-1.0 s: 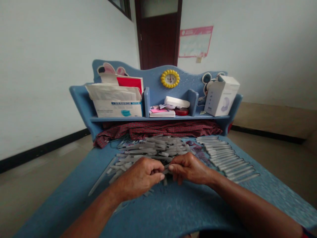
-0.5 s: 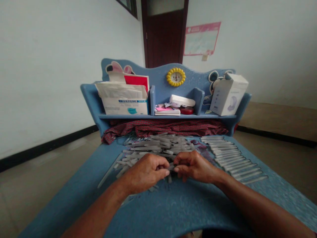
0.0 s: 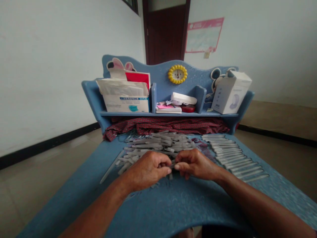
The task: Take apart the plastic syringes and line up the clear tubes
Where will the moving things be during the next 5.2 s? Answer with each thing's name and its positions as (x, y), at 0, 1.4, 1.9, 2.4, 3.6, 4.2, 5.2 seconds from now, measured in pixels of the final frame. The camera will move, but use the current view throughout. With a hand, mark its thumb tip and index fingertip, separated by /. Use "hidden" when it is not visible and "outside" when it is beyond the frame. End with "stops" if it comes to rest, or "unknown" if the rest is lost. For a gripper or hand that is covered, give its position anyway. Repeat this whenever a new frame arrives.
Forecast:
translucent grey pen barrel: (171, 166) (174, 164) (182, 164) (178, 172) (168, 154) (167, 153) (202, 139)
clear pen cap: hidden hidden hidden (161, 171) (152, 147) (153, 145) hidden
left hand: (169, 172)/(171, 174) (175, 168)/(173, 164) (156, 177)/(157, 184) (153, 178)/(155, 185) (155, 144)/(153, 146) (157, 142)/(154, 148) (164, 147)/(161, 155)
right hand: (174, 166)/(178, 171) (177, 166)/(182, 169) (194, 160)/(202, 163) (190, 168)/(197, 171) (179, 161)/(185, 169) (177, 161)/(182, 170) (203, 142)/(201, 144)

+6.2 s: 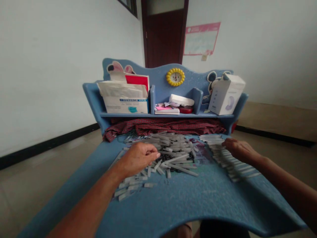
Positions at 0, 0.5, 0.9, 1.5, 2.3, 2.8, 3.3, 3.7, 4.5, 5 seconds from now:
translucent grey pen barrel: hidden hidden hidden hidden (147, 140) (149, 143) (153, 146) (155, 148) (152, 148) (153, 152)
thin ink refill: hidden hidden hidden hidden hidden hidden hidden (172, 160) (171, 152) (170, 153)
left hand: (161, 155)/(159, 160) (159, 165)/(157, 171) (159, 169)/(159, 174) (166, 171)/(181, 153) (148, 142)/(150, 142) (151, 146)/(150, 150) (153, 149)/(151, 154) (156, 151)/(156, 156) (155, 150)/(156, 153) (156, 155)/(156, 159)
right hand: (228, 146)/(224, 149) (192, 175)/(196, 175) (195, 177)/(198, 180) (174, 168)/(174, 174) (173, 161)/(173, 163) (175, 166)/(175, 167) (177, 167)/(176, 168) (178, 164)/(178, 167) (180, 160)/(181, 159) (182, 162)/(182, 162)

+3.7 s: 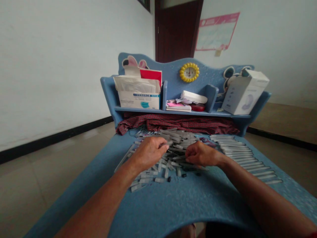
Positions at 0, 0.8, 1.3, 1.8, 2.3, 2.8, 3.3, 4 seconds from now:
translucent grey pen barrel: (167, 143) (164, 143) (164, 147) (165, 149) (169, 157) (160, 134) (168, 141) (177, 150)
thin ink refill: (182, 156) (182, 149) (181, 149) (181, 150) (180, 157) hidden hidden hidden
small black end plug: hidden hidden hidden hidden hidden hidden (183, 165) (187, 144)
left hand: (168, 146)/(167, 151) (167, 145)/(167, 148) (167, 150)/(167, 154) (166, 151)/(164, 156) (170, 160)/(169, 166) (167, 133)/(168, 132) (174, 144)/(174, 147) (183, 155)/(181, 162)
right hand: (188, 161)/(188, 164) (192, 157)/(193, 156) (193, 159)/(193, 159) (194, 159)/(193, 161) (190, 154)/(191, 159) (186, 175)/(188, 175) (186, 170)/(186, 172) (189, 145)/(186, 146)

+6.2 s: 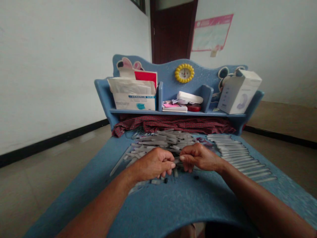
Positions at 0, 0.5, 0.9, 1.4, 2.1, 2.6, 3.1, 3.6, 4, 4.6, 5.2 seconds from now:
translucent grey pen barrel: (174, 162) (174, 160) (174, 159) (175, 160) (175, 159) (177, 157) (176, 160) (177, 180) (178, 176) (179, 160) (177, 150)
clear pen cap: hidden hidden hidden hidden hidden hidden hidden hidden (163, 176) (159, 163) (158, 151)
left hand: (176, 166)/(176, 171) (177, 165)/(175, 170) (176, 163)/(176, 167) (176, 164)/(175, 168) (175, 165)/(175, 166) (170, 163)/(171, 165) (169, 168)/(169, 168) (152, 181)/(154, 186) (152, 179)/(156, 185) (156, 166)/(156, 168) (158, 152)/(157, 154)
right hand: (179, 159)/(185, 167) (179, 155)/(182, 160) (178, 157)/(182, 161) (178, 154)/(186, 164) (177, 155)/(188, 164) (180, 150)/(191, 161) (180, 164)/(181, 160) (193, 176)/(196, 179) (193, 172)/(197, 175) (192, 158)/(196, 160) (193, 151)/(197, 154)

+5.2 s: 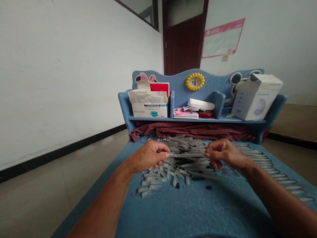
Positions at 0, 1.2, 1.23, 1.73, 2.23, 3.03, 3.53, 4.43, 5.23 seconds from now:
translucent grey pen barrel: (189, 155) (183, 154) (183, 154) (179, 152) (201, 151) hidden hidden hidden hidden
clear pen cap: (170, 155) (171, 149) (171, 149) (169, 146) hidden hidden hidden hidden hidden
left hand: (171, 156)/(170, 158) (173, 146)/(172, 152) (173, 146)/(172, 152) (173, 144)/(171, 150) (180, 150)/(179, 152) (181, 158)/(178, 163) (180, 166)/(178, 170) (181, 166)/(180, 170) (182, 162)/(184, 162)
right hand: (205, 157)/(209, 160) (192, 159)/(199, 170) (192, 159)/(199, 170) (189, 160)/(192, 166) (210, 154)/(208, 155) unknown

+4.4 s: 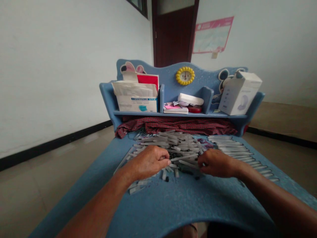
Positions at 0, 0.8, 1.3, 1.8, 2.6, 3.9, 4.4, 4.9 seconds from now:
translucent grey pen barrel: hidden (172, 151) (164, 140) (146, 127) (144, 125) (157, 136) (162, 140) (170, 148)
left hand: (170, 161)/(169, 165) (171, 157)/(173, 158) (166, 146)/(165, 145) (150, 129)/(151, 131) (146, 127)/(147, 131) (160, 136)/(159, 139) (165, 142)/(164, 145) (171, 150)/(172, 154)
right hand: (204, 168)/(202, 171) (183, 155)/(183, 156) (190, 162)/(191, 163) (181, 158)/(183, 160) (192, 140)/(190, 142) (200, 150)/(199, 152) (206, 137)/(207, 140) (211, 134)/(212, 137)

